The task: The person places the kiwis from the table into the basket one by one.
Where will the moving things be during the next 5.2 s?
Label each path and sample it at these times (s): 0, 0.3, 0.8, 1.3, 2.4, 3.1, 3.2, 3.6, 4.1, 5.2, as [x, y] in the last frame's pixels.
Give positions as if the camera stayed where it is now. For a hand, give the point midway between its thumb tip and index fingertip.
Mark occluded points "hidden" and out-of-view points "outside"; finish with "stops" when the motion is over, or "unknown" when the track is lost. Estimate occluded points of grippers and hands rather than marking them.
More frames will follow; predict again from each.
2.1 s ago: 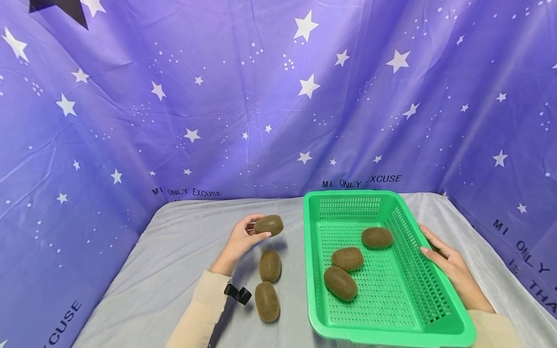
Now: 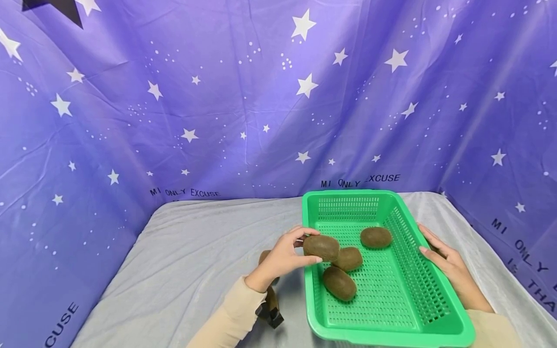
brown kiwi: [321, 247] [321, 248] [327, 226] stops
left hand: [326, 248] [325, 247] [316, 245] [298, 245] [274, 254] [276, 260] [276, 261] [278, 263] [278, 264] [278, 255]

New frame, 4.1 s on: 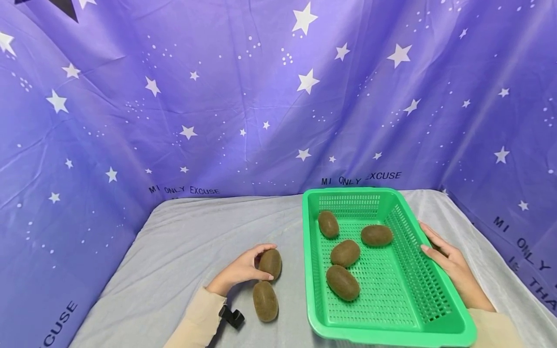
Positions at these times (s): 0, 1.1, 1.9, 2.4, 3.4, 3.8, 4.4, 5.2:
brown kiwi: [271, 265] [271, 256] [287, 246] [306, 252] [317, 253] [317, 253] [327, 269] [327, 269]
left hand: [278, 262] [279, 254] [295, 244] [313, 248] [327, 249] [326, 249] [319, 250] [296, 263]

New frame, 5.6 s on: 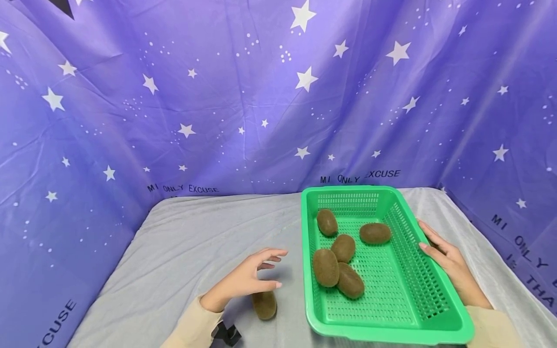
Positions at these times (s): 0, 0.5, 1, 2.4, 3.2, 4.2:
brown kiwi: [265, 302] [265, 302] [264, 300] [257, 301] [258, 290] [272, 269]
left hand: [287, 269] [279, 278] [274, 295] [266, 305] [268, 293] [281, 270]

